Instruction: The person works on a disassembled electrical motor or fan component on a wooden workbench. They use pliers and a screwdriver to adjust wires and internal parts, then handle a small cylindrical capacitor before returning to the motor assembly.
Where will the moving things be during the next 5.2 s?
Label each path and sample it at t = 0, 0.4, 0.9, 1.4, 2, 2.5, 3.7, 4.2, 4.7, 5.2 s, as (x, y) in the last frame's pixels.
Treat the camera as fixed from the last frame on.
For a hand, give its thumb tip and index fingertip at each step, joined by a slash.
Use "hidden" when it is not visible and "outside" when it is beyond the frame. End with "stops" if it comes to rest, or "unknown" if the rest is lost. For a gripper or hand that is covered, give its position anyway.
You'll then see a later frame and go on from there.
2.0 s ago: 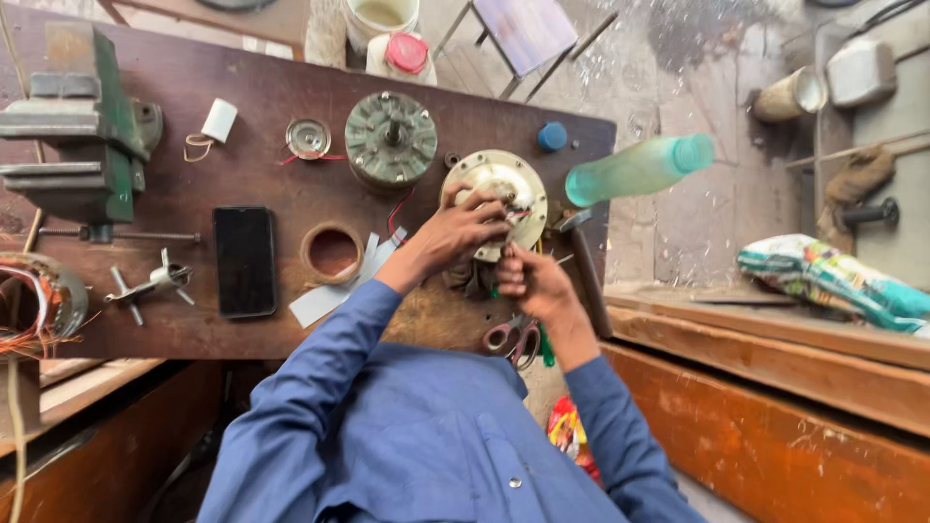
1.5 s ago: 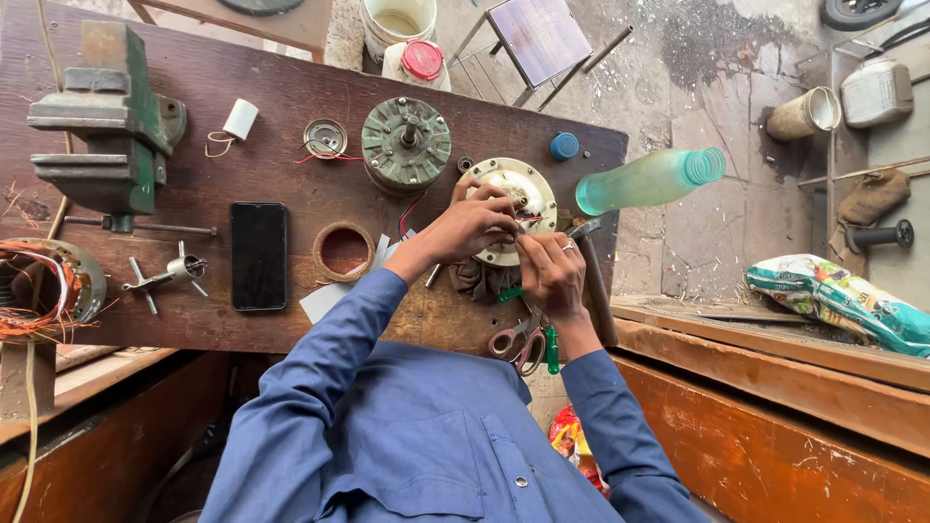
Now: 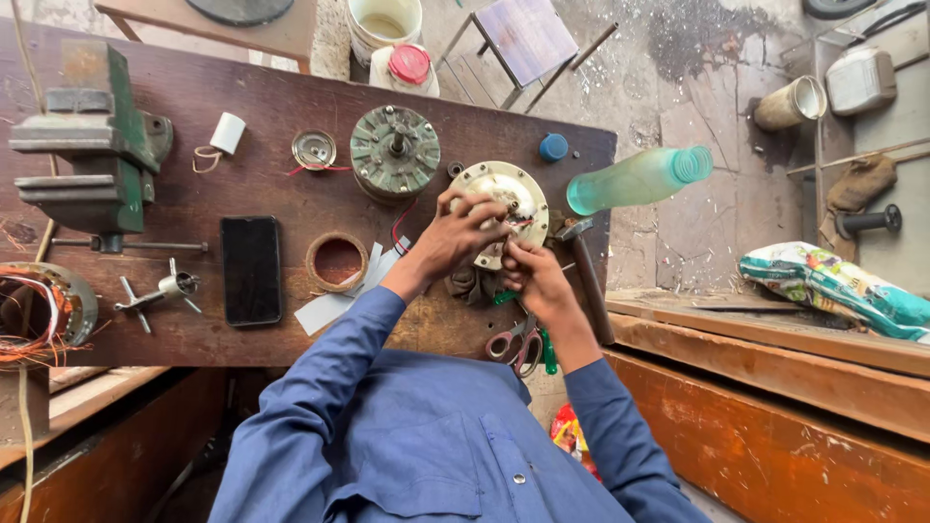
left hand: (490, 241)/(508, 231) (492, 242)/(508, 233) (501, 246)/(510, 236) (502, 241)/(507, 227) (504, 243)/(505, 232) (503, 243)/(508, 234) (496, 244)/(499, 232) (489, 239)/(486, 226) (490, 241)/(488, 225) (489, 237)/(500, 226)
right hand: (511, 244)/(506, 246) (515, 243)/(521, 235) (517, 252)/(523, 243) (501, 254)/(512, 246) (507, 246)/(508, 232) (508, 241)/(511, 232) (508, 242)/(504, 229) (511, 237)/(500, 221) (506, 238)/(500, 220) (513, 240)/(519, 233)

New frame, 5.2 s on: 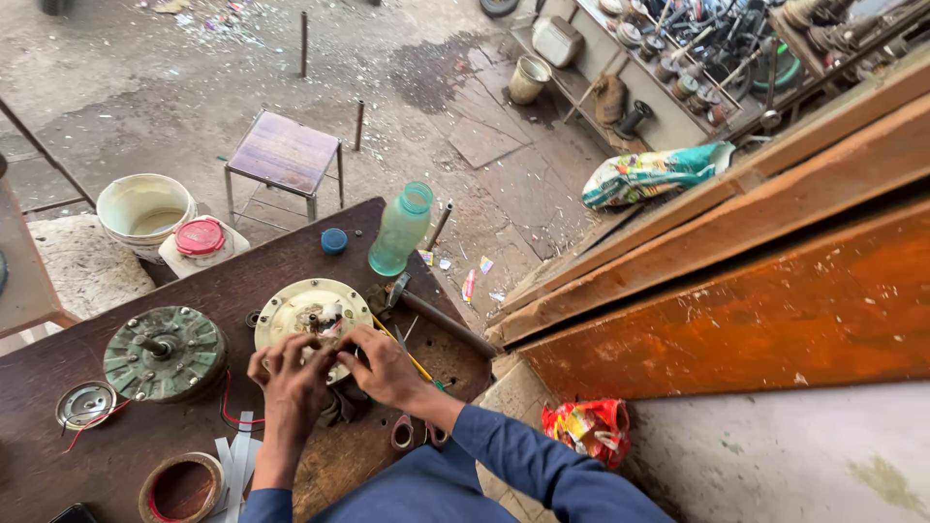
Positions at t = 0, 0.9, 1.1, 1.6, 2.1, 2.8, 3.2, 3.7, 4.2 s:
cream round fan motor: (314, 328) (318, 335) (319, 332) (315, 329) (327, 327) (322, 326) (327, 326) (457, 256) (457, 256)
left hand: (330, 362)/(332, 347) (310, 341)/(278, 320) (324, 352)/(283, 334) (330, 353)/(307, 329) (350, 339)/(335, 289) (340, 328)/(325, 288) (343, 329)/(318, 295) (335, 373)/(322, 394) (349, 375)/(332, 360)
right hand: (342, 354)/(346, 344) (370, 351)/(387, 319) (373, 345)/(388, 310) (378, 329)/(382, 301) (364, 327)/(361, 316) (371, 317)/(367, 316) (407, 311)/(401, 303) (510, 433)/(514, 440) outside

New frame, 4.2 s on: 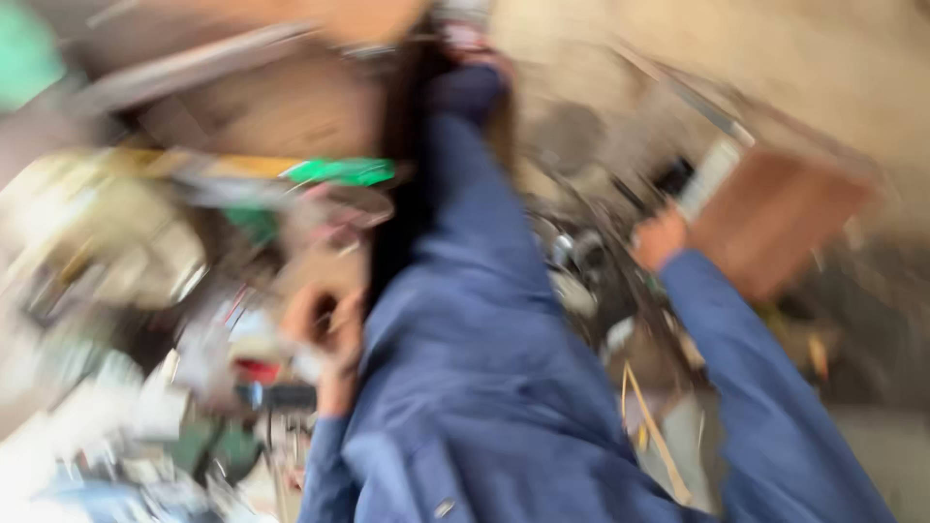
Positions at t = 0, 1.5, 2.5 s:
left hand: (354, 283)/(326, 285) (554, 342)/(562, 331) (551, 364)/(541, 359)
right hand: (633, 247)/(641, 239) (642, 174)/(630, 163) (688, 139)/(687, 133)

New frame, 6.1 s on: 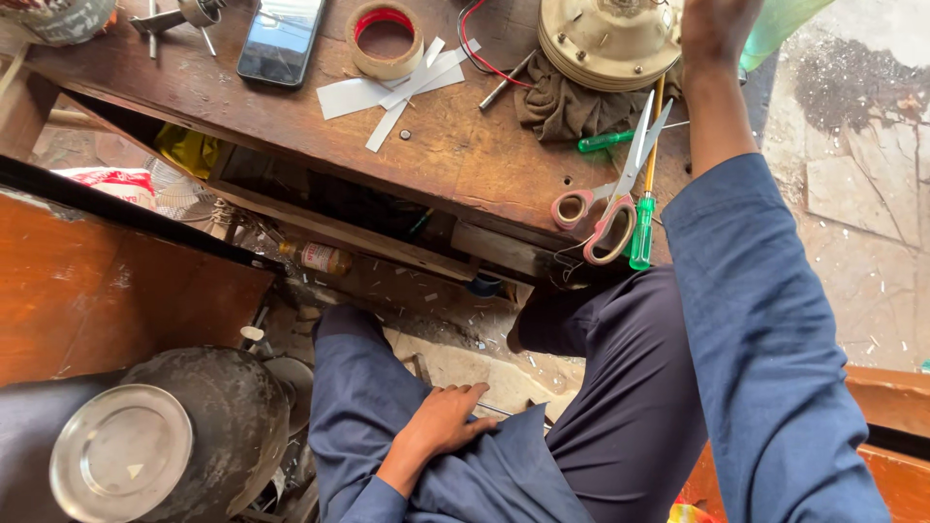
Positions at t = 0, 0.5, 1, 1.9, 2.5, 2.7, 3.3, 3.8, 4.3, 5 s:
cream round fan motor: hidden (610, 19) (612, 4) (598, 20) (602, 21) (592, 26) (598, 38) stops
left hand: (493, 425)/(482, 383) (493, 417)/(481, 380) (495, 405)/(483, 372) (449, 336)/(445, 328) (321, 72)/(209, 33) (298, 58)/(200, 28) (307, 74)/(226, 44) (313, 73)/(238, 43) stops

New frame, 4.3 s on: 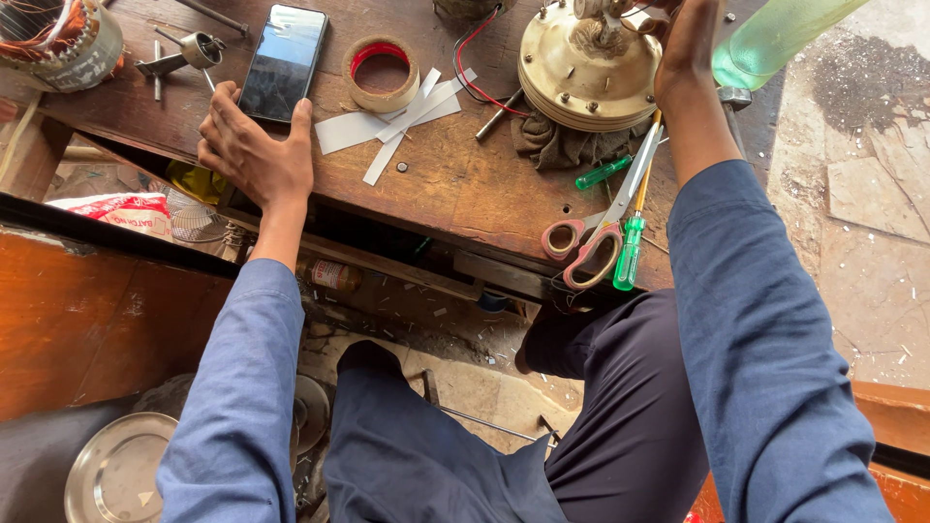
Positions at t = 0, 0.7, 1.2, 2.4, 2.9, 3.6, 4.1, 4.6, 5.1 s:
cream round fan motor: (591, 61) (593, 59) (592, 98) stops
white cylindrical capacitor with wires: hidden hidden hidden (371, 335) (341, 412) (335, 420) (339, 417) (351, 415) (356, 411)
left hand: (306, 107)/(234, 88) (304, 104)/(233, 85) (295, 84)/(225, 50) (357, 366)/(381, 305) (338, 453)/(348, 376) (338, 470)/(334, 383) (342, 468)/(341, 382) (356, 457)/(345, 375) (360, 449)/(354, 371)
right hand: outside outside outside (502, 215)/(490, 193) (454, 391)/(435, 403) (439, 431)/(436, 422) (436, 429)/(430, 416) (435, 426)/(433, 409) (428, 423)/(423, 412)

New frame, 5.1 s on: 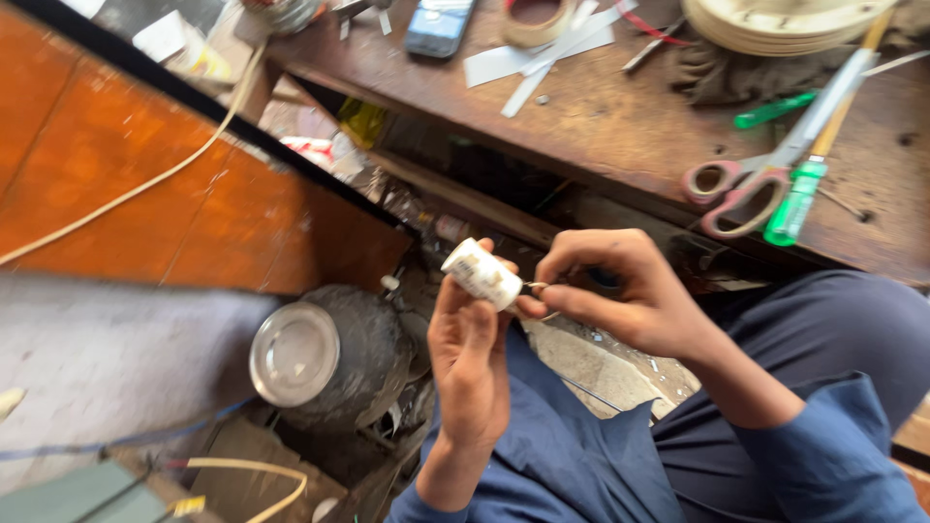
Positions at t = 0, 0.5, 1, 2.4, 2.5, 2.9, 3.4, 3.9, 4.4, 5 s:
cream round fan motor: (777, 17) (777, 17) (777, 17) (777, 17) (777, 17) (777, 17) (777, 17) outside outside (751, 32)
white cylindrical capacitor with wires: (482, 275) (483, 266) (481, 265) (481, 264) (481, 265) (481, 268) (615, 75) hidden hidden (643, 85)
left hand: (482, 302)/(484, 245) (492, 294)/(489, 241) (489, 293)/(488, 238) (490, 288)/(488, 238) (489, 289)/(487, 240) (488, 289)/(487, 241) (624, 92)/(609, 58) outside outside outside
right hand: (548, 297)/(544, 289) (547, 283)/(550, 282) (548, 276)/(549, 277) (541, 281)/(540, 277) (540, 281)/(539, 277) (539, 284)/(537, 277) (827, 4)/outside (862, 15)/outside outside (768, 2)/outside

